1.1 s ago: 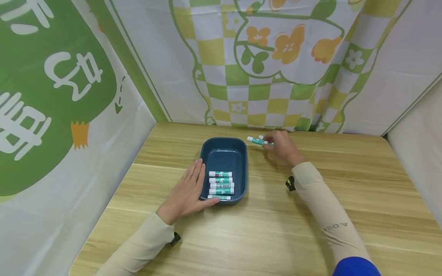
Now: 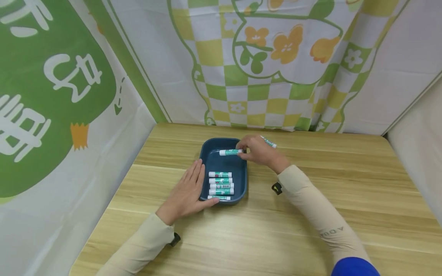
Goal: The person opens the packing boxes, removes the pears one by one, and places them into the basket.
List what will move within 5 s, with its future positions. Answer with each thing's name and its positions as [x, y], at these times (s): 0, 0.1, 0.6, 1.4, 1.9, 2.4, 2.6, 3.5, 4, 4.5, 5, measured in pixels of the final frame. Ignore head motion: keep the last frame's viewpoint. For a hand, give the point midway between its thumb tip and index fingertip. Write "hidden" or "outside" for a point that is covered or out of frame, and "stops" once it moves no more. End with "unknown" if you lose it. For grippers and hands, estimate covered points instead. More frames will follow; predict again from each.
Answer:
green and white glue stick: [231, 153] [228, 155] [222, 163] [221, 168] stops
green and white glue stick: [268, 142] [268, 142] [268, 142] [268, 142] [268, 142] [268, 142] [268, 142] [265, 142] [263, 140] [260, 134] [254, 131]
right hand: [231, 152] [228, 154] [221, 162] [225, 153] [242, 141] [260, 138] [265, 139] [266, 148] [264, 145] [261, 138] [256, 135]

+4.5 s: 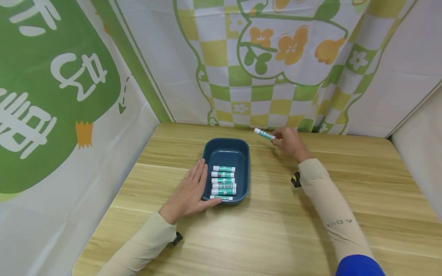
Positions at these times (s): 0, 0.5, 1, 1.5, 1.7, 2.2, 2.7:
green and white glue stick: [264, 134] [259, 131] [243, 137] [229, 148] [227, 151] [226, 158] hidden
right hand: [264, 139] [259, 136] [245, 141] [231, 148] [229, 151] [227, 157] unknown

